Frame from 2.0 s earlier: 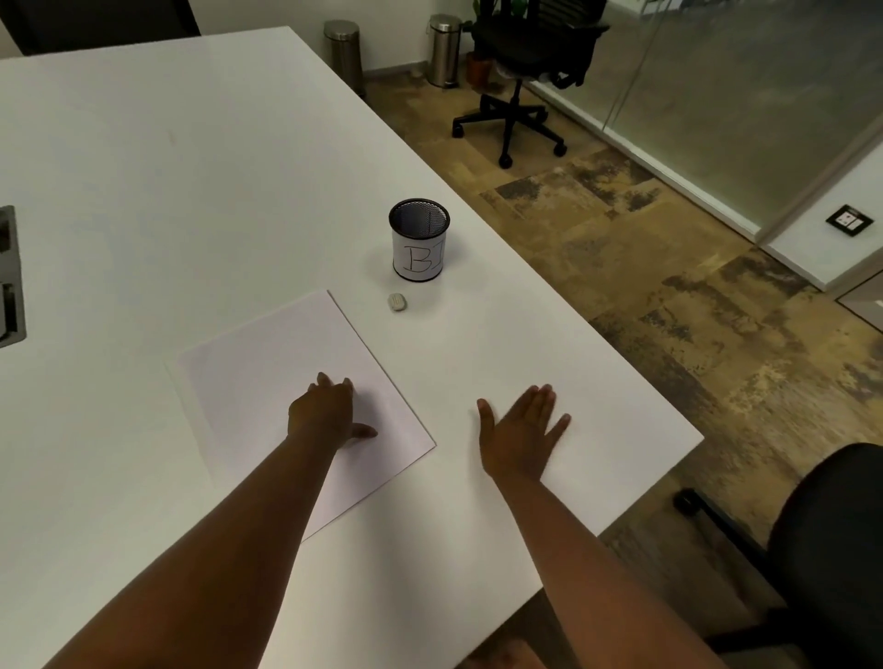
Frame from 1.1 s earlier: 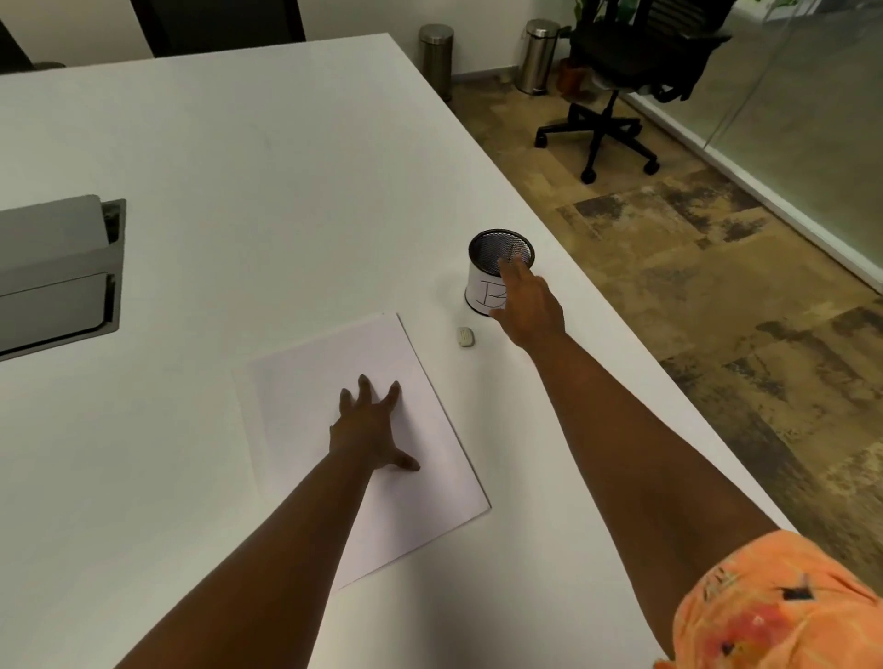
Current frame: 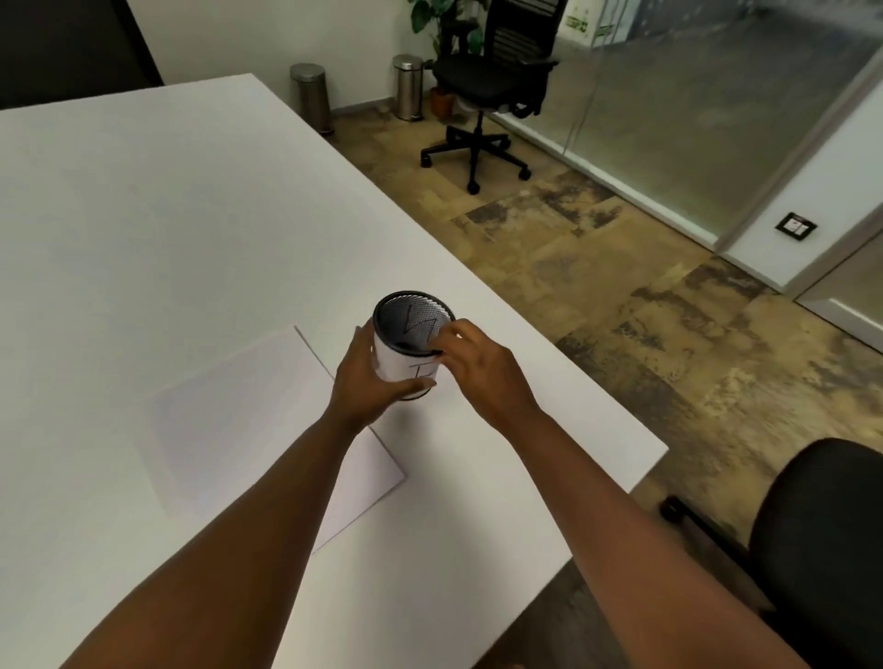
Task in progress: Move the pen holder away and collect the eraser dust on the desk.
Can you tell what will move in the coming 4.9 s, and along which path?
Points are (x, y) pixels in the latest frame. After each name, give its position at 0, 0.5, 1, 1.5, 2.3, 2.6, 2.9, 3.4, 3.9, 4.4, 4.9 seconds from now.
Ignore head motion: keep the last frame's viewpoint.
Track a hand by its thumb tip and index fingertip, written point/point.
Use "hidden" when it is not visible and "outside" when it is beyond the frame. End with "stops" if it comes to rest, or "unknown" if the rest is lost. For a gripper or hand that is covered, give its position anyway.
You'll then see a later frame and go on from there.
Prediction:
black mesh pen holder with white label: (410, 342) (535, 395) (721, 508) (688, 574) (619, 553) (611, 556) (608, 560) (603, 558) (603, 553) (603, 545) (608, 543)
left hand: (441, 384)/(393, 318) (558, 439)/(518, 361) (513, 447)/(475, 390) (513, 469)/(470, 408) (547, 480)/(524, 421) (540, 465)/(517, 412) (580, 507)/(572, 455) (524, 447)/(490, 405) (543, 471)/(514, 424) (530, 436)/(525, 438) (560, 481)/(541, 430)
right hand: (442, 353)/(431, 344) (487, 432)/(564, 351) (682, 503)/(764, 503) (631, 570)/(722, 571) (584, 574)/(647, 542) (577, 578)/(637, 543) (573, 581)/(634, 546) (567, 579)/(627, 543) (563, 573)/(624, 538) (565, 562)/(622, 530) (569, 559)/(626, 527)

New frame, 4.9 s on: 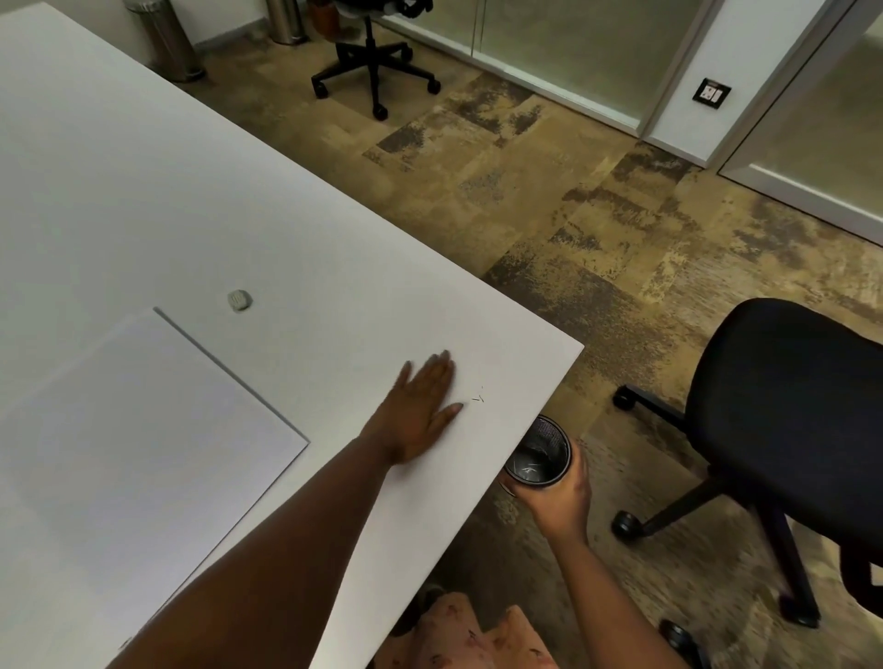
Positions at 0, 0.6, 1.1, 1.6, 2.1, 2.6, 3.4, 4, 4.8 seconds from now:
left hand: (467, 407)/(452, 358) (491, 429)/(491, 375) (501, 441)/(493, 384) (507, 454)/(489, 389) (500, 443)/(478, 382) (488, 394)/(489, 378) (533, 481)/(531, 421) (534, 465)/(554, 422) (505, 454)/(470, 389)

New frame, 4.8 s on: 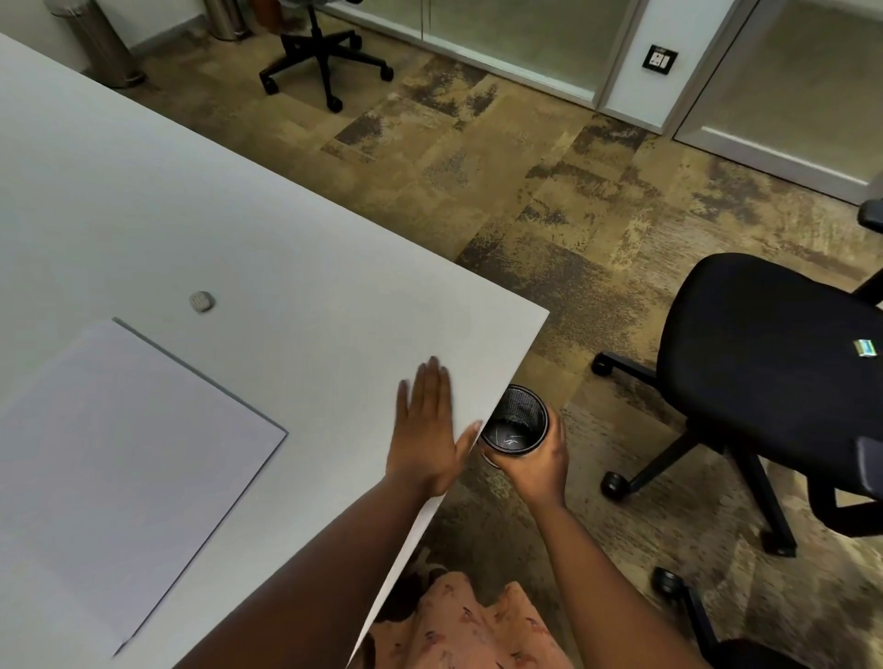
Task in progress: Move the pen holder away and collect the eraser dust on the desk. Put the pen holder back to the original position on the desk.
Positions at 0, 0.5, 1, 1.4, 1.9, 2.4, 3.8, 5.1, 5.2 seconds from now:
black mesh pen holder with white label: (515, 422) (522, 422) (526, 420) (517, 418) (527, 421) (574, 399) (216, 225) (172, 203) (175, 205)
left hand: (479, 419)/(442, 363) (502, 434)/(531, 395) (525, 421)/(534, 380) (483, 406)/(443, 351) (501, 441)/(530, 399) (412, 356)/(385, 299) (144, 407)/(42, 378) (163, 410)/(98, 402) (163, 411)/(98, 402)
right hand: (479, 448)/(536, 405) (489, 447)/(537, 403) (489, 444)/(538, 401) (484, 443)/(538, 402) (493, 445)/(546, 403) (535, 408)/(613, 379) (205, 251)/(239, 179) (205, 203)/(195, 201) (205, 205)/(196, 206)

